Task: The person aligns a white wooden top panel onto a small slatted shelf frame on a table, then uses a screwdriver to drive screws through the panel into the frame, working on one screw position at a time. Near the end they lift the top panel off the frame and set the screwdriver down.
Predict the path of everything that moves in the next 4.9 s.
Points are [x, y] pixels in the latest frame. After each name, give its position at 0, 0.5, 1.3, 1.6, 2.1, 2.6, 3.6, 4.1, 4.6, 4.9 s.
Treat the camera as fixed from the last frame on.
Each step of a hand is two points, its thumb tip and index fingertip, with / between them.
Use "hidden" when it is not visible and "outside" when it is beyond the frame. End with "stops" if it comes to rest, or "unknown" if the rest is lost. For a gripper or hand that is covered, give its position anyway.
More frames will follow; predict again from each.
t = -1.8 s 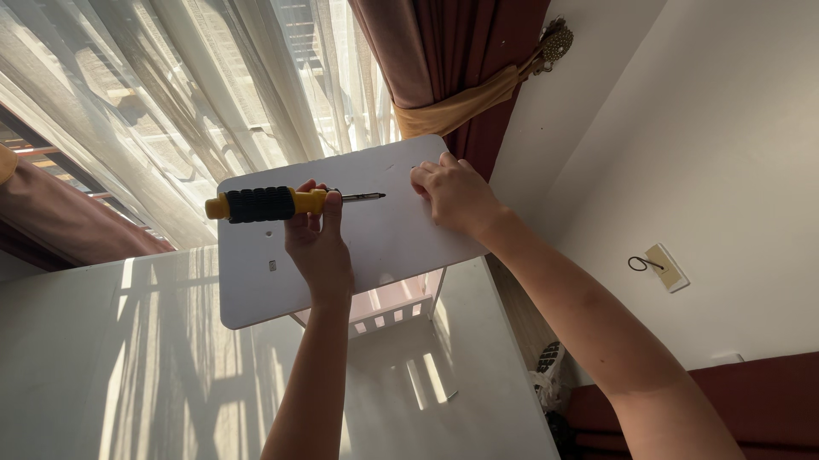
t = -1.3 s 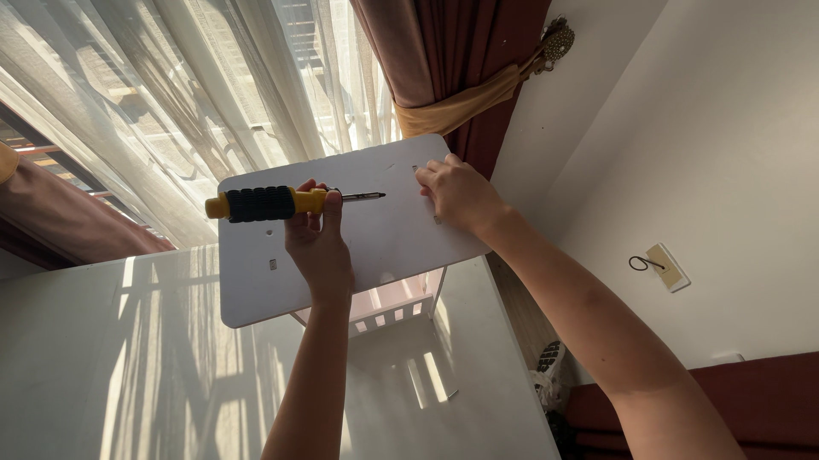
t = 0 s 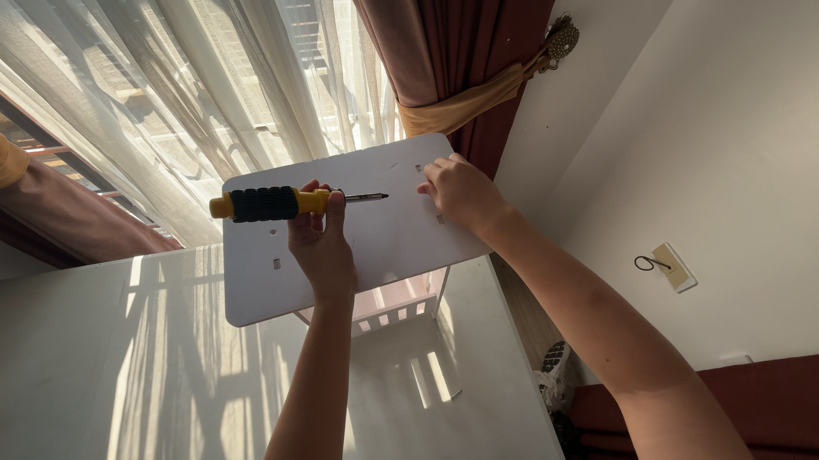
yellow and black screwdriver: [296, 202] [297, 203] [300, 202] [297, 202] [302, 203] [305, 192] [336, 401] [342, 425] [351, 431] [356, 427]
small silver screw: hidden hidden hidden hidden [429, 196] [427, 193] [551, 318] [549, 348] [513, 370] [489, 380]
left hand: [337, 197]/[315, 185] [339, 197]/[317, 186] [340, 197]/[320, 186] [338, 198]/[318, 186] [342, 198]/[323, 186] [346, 191]/[326, 179] [384, 392]/[360, 371] [380, 411]/[358, 395] [387, 417]/[366, 401] [392, 415]/[371, 399]
right hand: [419, 186]/[434, 185] [423, 184]/[440, 187] [427, 188]/[431, 185] [421, 183]/[441, 181] [435, 187]/[428, 182] [444, 178]/[441, 178] [552, 310]/[544, 304] [548, 341]/[541, 336] [517, 366]/[512, 362] [489, 377]/[487, 372]

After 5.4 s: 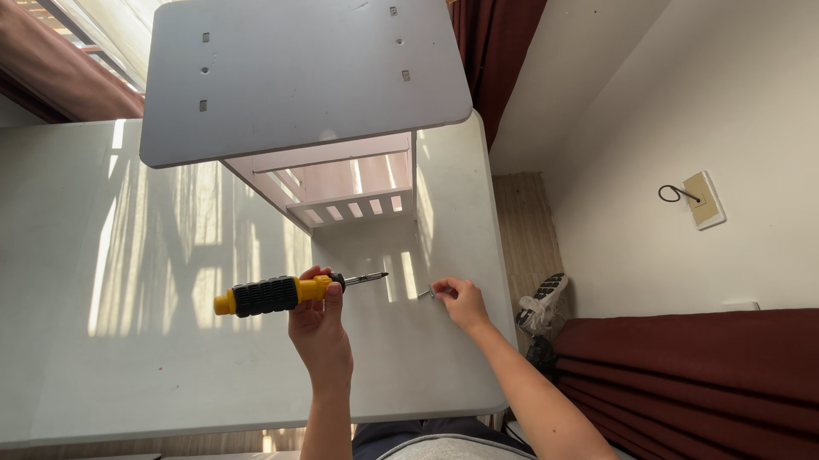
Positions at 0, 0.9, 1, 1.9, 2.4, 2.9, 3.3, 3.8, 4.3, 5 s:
yellow and black screwdriver: [298, 291] [287, 286] [285, 279] [188, 237] [205, 208] [197, 202] [155, 199] [146, 201] [321, 284] [364, 292]
white wooden top panel: [305, 65] [305, 65] [305, 65] [305, 65] [305, 65] [301, 71] [297, 68] [286, 68] stops
small silver screw: [436, 295] [423, 306] stops
left hand: [336, 287]/[319, 271] [324, 272]/[314, 258] [319, 267]/[312, 253] [219, 204]/[222, 193] [237, 186]/[229, 162] [227, 176]/[226, 157] [183, 167]/[193, 162] [176, 171]/[183, 166] [339, 297]/[337, 268] [358, 310]/[361, 272]
right hand: [440, 293]/[434, 287] [483, 259]/[477, 252] [490, 246]/[483, 239] [512, 115]/[514, 92] [479, 120]/[486, 99] [476, 124]/[485, 100] [475, 125]/[487, 100] [476, 122]/[483, 101] [487, 210]/[493, 196] [480, 247]/[481, 238]

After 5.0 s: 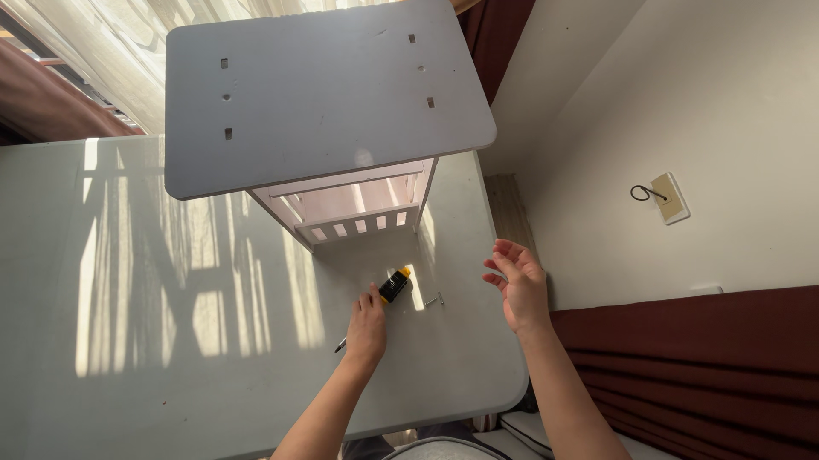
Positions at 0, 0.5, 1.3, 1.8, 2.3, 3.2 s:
yellow and black screwdriver: [376, 305] [380, 331] stops
white wooden top panel: [326, 91] [326, 91] [344, 109] [344, 106] [338, 105] [236, 205]
left hand: [371, 324]/[370, 285] [382, 303]/[375, 260] [219, 146]/[217, 141] [211, 139]/[212, 132] [199, 129]/[206, 123] [39, 261]/[82, 236]
right hand: [498, 254]/[497, 245] [528, 198]/[529, 186] [489, 99]/[496, 78] [483, 98]/[488, 76] [485, 94]/[489, 75] [427, 119]/[420, 99]

